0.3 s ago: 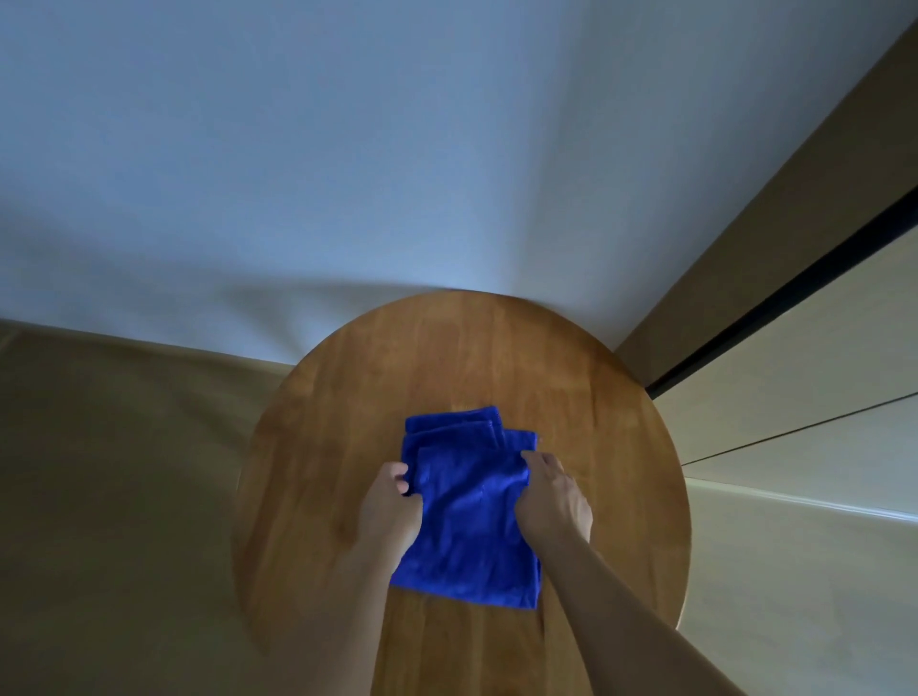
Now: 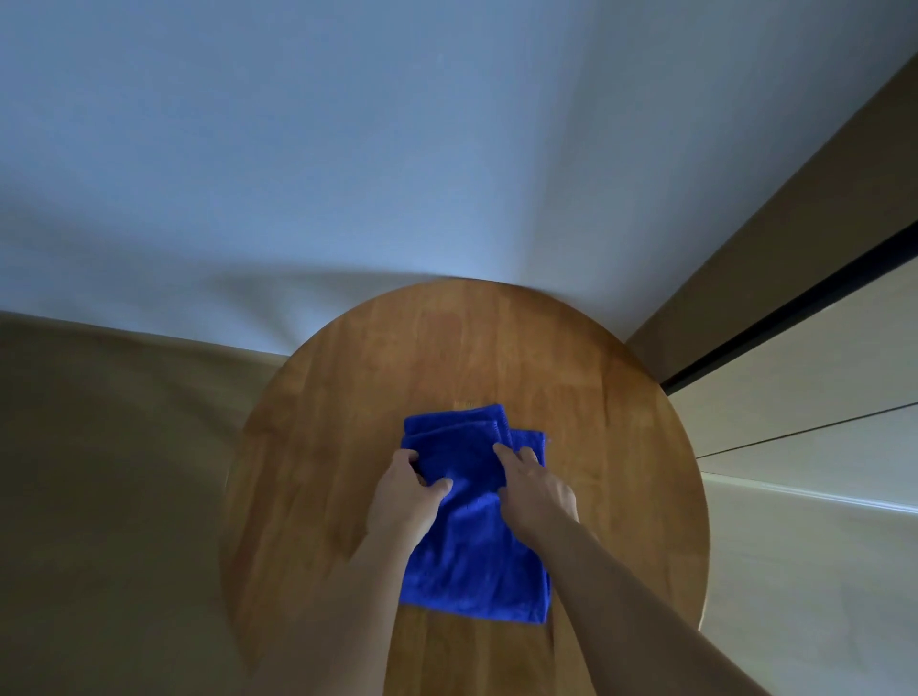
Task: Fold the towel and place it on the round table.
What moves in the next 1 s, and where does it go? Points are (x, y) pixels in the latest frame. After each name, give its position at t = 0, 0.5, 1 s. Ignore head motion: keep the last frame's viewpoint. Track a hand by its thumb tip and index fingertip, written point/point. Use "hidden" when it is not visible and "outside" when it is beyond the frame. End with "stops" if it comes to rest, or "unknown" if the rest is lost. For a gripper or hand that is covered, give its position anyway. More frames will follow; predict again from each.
blue towel: (473, 517) (468, 500) (478, 492)
left hand: (445, 475)/(422, 455) (430, 443)/(403, 416) (455, 463)/(445, 408)
right hand: (512, 483)/(501, 435) (496, 454)/(530, 433) (507, 472)/(521, 412)

